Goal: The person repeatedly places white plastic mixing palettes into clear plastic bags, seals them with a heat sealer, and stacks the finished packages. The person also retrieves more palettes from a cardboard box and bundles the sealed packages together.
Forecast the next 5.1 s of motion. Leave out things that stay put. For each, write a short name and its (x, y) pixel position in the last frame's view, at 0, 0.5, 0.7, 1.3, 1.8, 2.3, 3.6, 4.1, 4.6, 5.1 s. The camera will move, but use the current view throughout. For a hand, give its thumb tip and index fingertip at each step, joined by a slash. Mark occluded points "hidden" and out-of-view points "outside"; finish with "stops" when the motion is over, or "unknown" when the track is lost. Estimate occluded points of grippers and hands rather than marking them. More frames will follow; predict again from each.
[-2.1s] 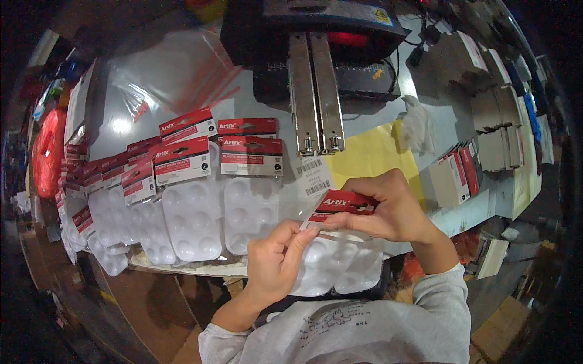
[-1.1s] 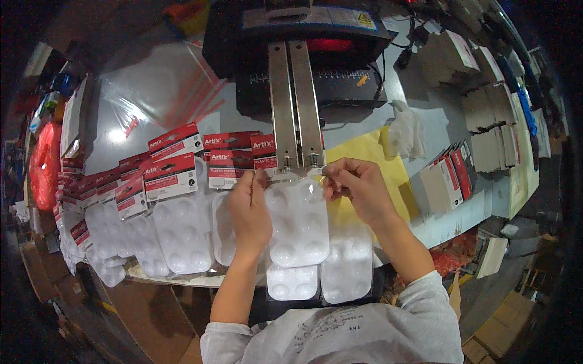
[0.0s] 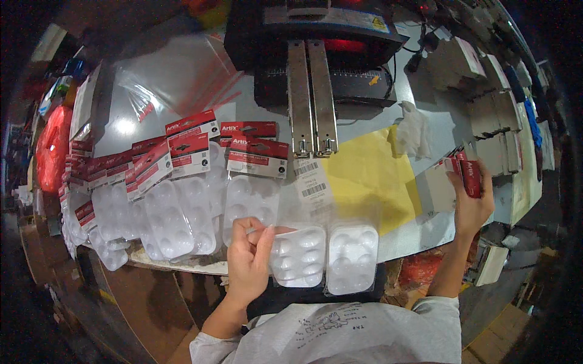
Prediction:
bagged white palette: (298, 257) (302, 263) (307, 261) (311, 245) (305, 214) (232, 200) stops
red Artix header card: (469, 177) (329, 209) (332, 206) (309, 178) (294, 144) (230, 143) stops
bagged white palette: hidden hidden hidden hidden (299, 272) (299, 272) (294, 254) (310, 263) (308, 249) (311, 219)
red Artix header card: hidden hidden hidden hidden hidden hidden (473, 175) (335, 211) (312, 193) (302, 158)
left hand: (275, 233)/(267, 222) (301, 230)/(300, 232) (301, 229)/(300, 231) (272, 199)/(279, 200) (275, 174)/(268, 171) (183, 213)/(175, 196) (273, 228)/(266, 230) (305, 231)/(304, 233) (278, 212)/(283, 217) (272, 179)/(278, 186)
right hand: (452, 175)/(478, 159) (325, 226)/(334, 209) (324, 222)/(334, 205) (344, 195)/(341, 203) (355, 161)/(349, 171) (454, 173)/(474, 153) (458, 172)/(473, 159) (324, 226)/(338, 208) (351, 217)/(347, 219) (343, 176)/(339, 183)

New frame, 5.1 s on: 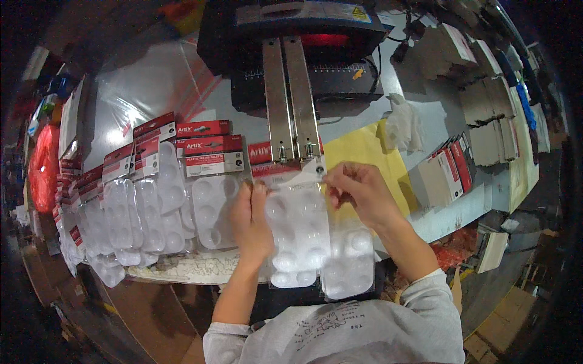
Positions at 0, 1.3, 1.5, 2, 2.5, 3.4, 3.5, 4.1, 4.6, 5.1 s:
bagged white palette: (299, 227) (262, 200) stops
red Artix header card: (286, 163) (243, 144) stops
bagged white palette: (293, 278) (280, 264) (306, 277) (305, 273) (300, 261) (296, 215) (297, 216) (211, 231) stops
red Artix header card: hidden (462, 173) (342, 223) (325, 214) (296, 199) (281, 149) (281, 150) (199, 175) stops
bagged white palette: (349, 264) (349, 264) (349, 264) (349, 264) (349, 264) (349, 264) (349, 264) (348, 262) (323, 273) (309, 272)
red Artix header card: hidden hidden hidden hidden hidden hidden hidden (458, 161) (442, 190) (334, 225)
left hand: (257, 187)/(264, 193) (263, 238)/(263, 231) (295, 241)/(300, 234) (297, 233)/(294, 240) (262, 221)/(273, 225) (255, 170)/(263, 178) (251, 174)/(259, 180) (332, 239)/(318, 235) (311, 241)/(316, 230) (301, 239)/(304, 240)
right hand: (330, 178)/(327, 186) (447, 170)/(463, 152) (346, 226)/(352, 197) (322, 228)/(330, 205) (342, 216)/(339, 223) (330, 160)/(326, 170) (342, 160)/(336, 170) (440, 168)/(466, 145) (416, 198)/(432, 172) (329, 232)/(334, 213)

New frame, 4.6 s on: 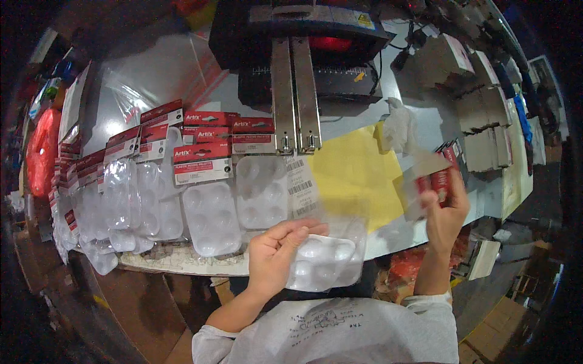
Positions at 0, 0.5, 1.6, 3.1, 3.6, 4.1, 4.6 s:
bagged white palette: (320, 262) (304, 259) (296, 217) (206, 213) stops
red Artix header card: (435, 182) (325, 211) (289, 153) (216, 149) stops
bagged white palette: hidden hidden (341, 256) (319, 266) (304, 253) (300, 236) (295, 206)
red Artix header card: hidden hidden hidden (345, 207) (312, 194) (297, 173) (287, 141)
left hand: (308, 232)/(313, 223) (298, 229)/(300, 232) (253, 174)/(259, 185) (309, 232)/(309, 233) (278, 215)/(283, 223) (259, 194)/(265, 203) (253, 159)/(262, 169)
right hand: (410, 195)/(426, 172) (326, 222)/(332, 205) (326, 168)/(321, 176) (334, 222)/(340, 202) (342, 216)/(344, 207) (334, 193)/(331, 204) (324, 158)/(320, 164)

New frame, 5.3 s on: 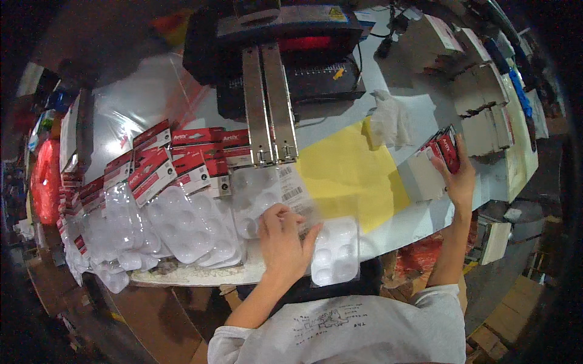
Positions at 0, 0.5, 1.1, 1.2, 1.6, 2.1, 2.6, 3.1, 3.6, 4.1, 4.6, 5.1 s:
bagged white palette: (334, 251) (318, 258) (297, 257) (295, 253) (285, 225) (275, 247) (169, 237) stops
red Artix header card: (447, 153) (344, 214) (299, 201) (295, 197) (272, 167) (275, 184) (160, 181) stops
bagged white palette: hidden hidden hidden hidden (334, 251) (334, 251) (336, 247) (323, 261) (313, 269) (292, 256) (280, 216) (269, 257)
red Artix header card: hidden hidden hidden hidden hidden hidden (448, 153) (347, 215) (326, 216) (285, 194) (267, 153) (268, 192)
left hand: (304, 232)/(289, 223) (306, 238)/(308, 233) (269, 222)/(274, 227) (263, 218)/(271, 223) (242, 188)/(250, 197) (230, 198)/(235, 208) (314, 224)/(301, 218) (309, 238)/(311, 237) (301, 234)/(297, 242) (250, 210)/(263, 213) (240, 170)/(246, 179) (218, 204)/(223, 204)
right hand: (435, 161)/(456, 138) (343, 226)/(348, 196) (334, 216)/(339, 205) (337, 219)/(337, 216) (314, 181)/(312, 190) (388, 159)/(378, 165) (432, 164)/(457, 140) (350, 224)/(356, 200) (326, 227)/(331, 207) (326, 212)/(325, 220) (311, 166)/(304, 172) (400, 151)/(409, 136)

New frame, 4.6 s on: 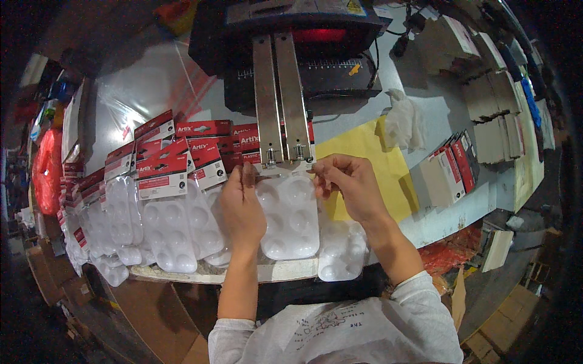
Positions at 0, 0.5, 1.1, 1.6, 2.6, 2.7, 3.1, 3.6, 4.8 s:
bagged white palette: (288, 217) (274, 258) (176, 227) (176, 227) (176, 227) (176, 227) (176, 227) hidden hidden
red Artix header card: (276, 150) (275, 190) (159, 166) (159, 166) (159, 166) (159, 166) (159, 166) hidden hidden
bagged white palette: (342, 252) (342, 252) (342, 252) (314, 273) (287, 242) (282, 224) (282, 217) (127, 226) hidden
red Artix header card: hidden hidden (463, 163) (335, 216) (278, 174) (272, 156) (270, 140) (138, 152) hidden
left hand: (247, 167)/(252, 176) (223, 202)/(228, 201) (322, 219)/(313, 217) (306, 235)/(306, 240) (242, 194)/(253, 200) (240, 176)/(249, 185) (266, 184)/(252, 180) (180, 215)/(135, 184) (218, 178)/(201, 139)
right hand: (322, 166)/(315, 172) (414, 155)/(424, 140) (449, 166)/(470, 148) (324, 234)/(332, 209) (320, 189)/(319, 197) (316, 172)/(312, 180) (318, 163)/(318, 177) (257, 216)/(284, 168) (432, 263)/(433, 261)

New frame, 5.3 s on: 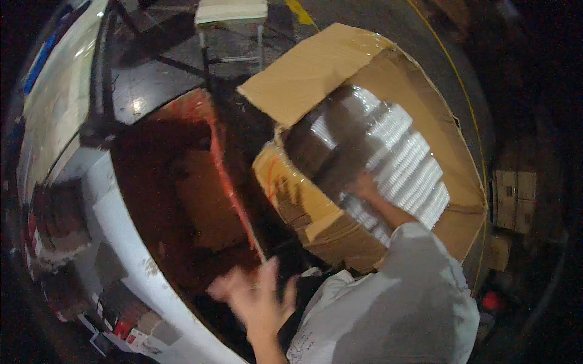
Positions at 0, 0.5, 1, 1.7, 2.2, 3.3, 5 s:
stack of bagged white palettes: (378, 141) (378, 141) (378, 141) (378, 141) (384, 137) (383, 138) outside
left hand: (285, 291)/(266, 269) (320, 219)/(328, 205) (322, 220)/(330, 205) (321, 221)/(329, 206) (322, 221)/(329, 206) (321, 225)/(327, 209) outside/(242, 352)
right hand: (349, 183)/(360, 169) (356, 169)/(374, 149) (360, 174)/(370, 159) (363, 170)/(373, 141) (359, 175)/(370, 154) (362, 166)/(373, 139) outside

